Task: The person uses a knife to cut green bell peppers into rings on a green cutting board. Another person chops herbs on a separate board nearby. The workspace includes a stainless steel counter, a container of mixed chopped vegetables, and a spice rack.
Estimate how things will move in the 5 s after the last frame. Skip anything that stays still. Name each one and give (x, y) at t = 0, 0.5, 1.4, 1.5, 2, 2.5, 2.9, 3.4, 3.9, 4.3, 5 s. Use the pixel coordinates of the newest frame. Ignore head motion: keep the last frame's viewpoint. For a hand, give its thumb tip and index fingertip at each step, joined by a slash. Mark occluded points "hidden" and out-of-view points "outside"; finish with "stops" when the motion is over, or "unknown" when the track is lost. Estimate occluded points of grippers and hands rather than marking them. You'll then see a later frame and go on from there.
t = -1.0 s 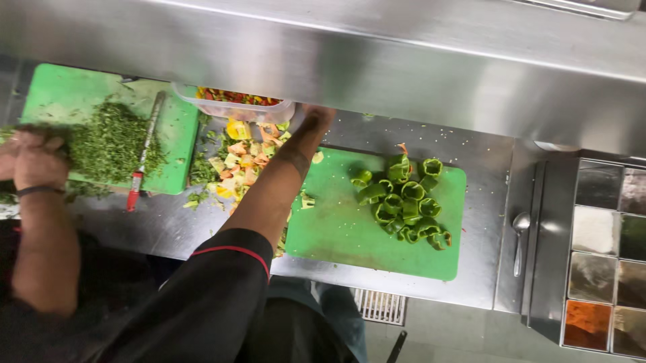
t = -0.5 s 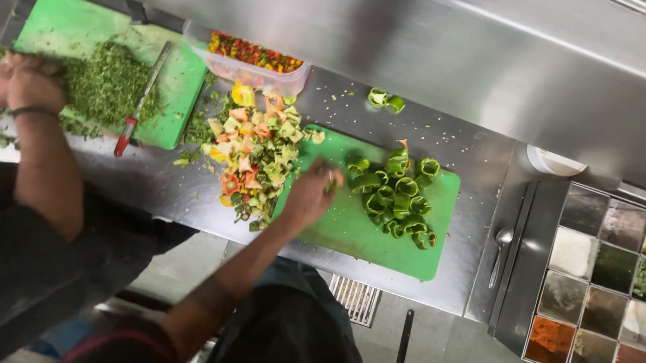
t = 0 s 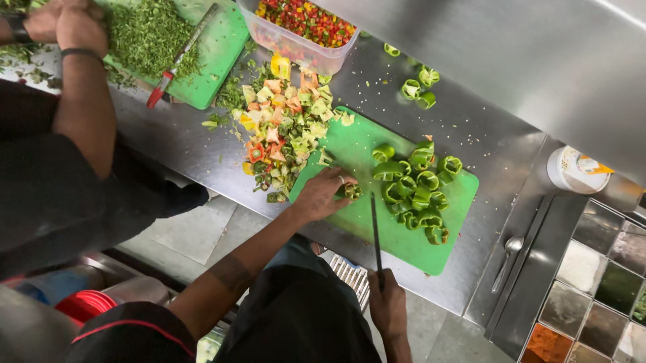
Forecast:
black-handled kitchen knife: (376, 242) (366, 241) (365, 233) (364, 231) (364, 223) (359, 219) (356, 220) (350, 222) (346, 221) (345, 220) (342, 214)
green bell pepper piece: (349, 190) (348, 191) (352, 179) (351, 178) (350, 177) (349, 176) (339, 179) (341, 181) (339, 180) (341, 179) (340, 175)
left hand: (349, 203)/(354, 180) (350, 206)/(358, 182) (357, 191)/(359, 174) (356, 190)/(358, 171) (353, 185)/(353, 171) (348, 185)/(353, 166) (334, 187)/(337, 169) (330, 188)/(335, 174) (328, 183)/(328, 171) stops
right hand: (371, 272)/(375, 282) (365, 268)/(369, 278) (361, 259)/(364, 269) (360, 258)/(363, 267) (359, 245)/(362, 256) (354, 243)/(352, 249) (353, 242)/(349, 256) (348, 239)/(344, 254) (347, 236)/(337, 252) (349, 236)/(340, 248) (346, 225)/(339, 239)

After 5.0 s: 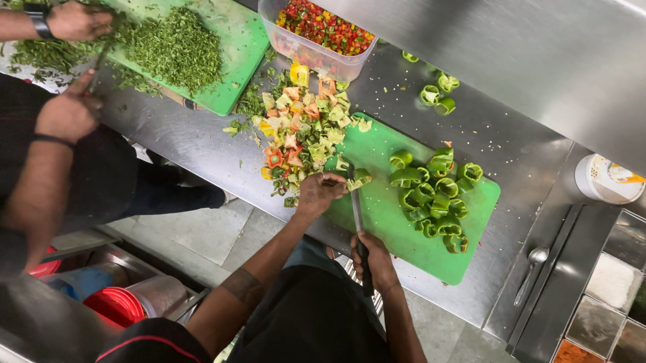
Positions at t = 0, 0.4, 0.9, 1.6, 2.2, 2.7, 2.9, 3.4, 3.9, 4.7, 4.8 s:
black-handled kitchen knife: (358, 220) (355, 216) (356, 212) (383, 240) (382, 254) (389, 253) (385, 258) (385, 251) (369, 245) (379, 244) (378, 241)
left hand: (343, 185)/(344, 182) (342, 185)/(343, 182) (340, 184)/(341, 182) (326, 165)/(321, 158) (433, 208)/(441, 190) (424, 64)/(423, 36) (429, 78)/(425, 43) (364, 219)/(370, 184) (361, 203)/(363, 187) (361, 206)/(370, 187) (357, 205)/(369, 187)
right hand: (363, 231)/(355, 246) (359, 228)/(351, 243) (361, 224)/(352, 240) (382, 258)/(372, 264) (382, 274)/(373, 279) (383, 276)/(372, 283) (379, 284)/(372, 292) (380, 282)/(384, 279) (362, 276)/(375, 269) (375, 274)/(377, 280) (374, 269)/(378, 275)

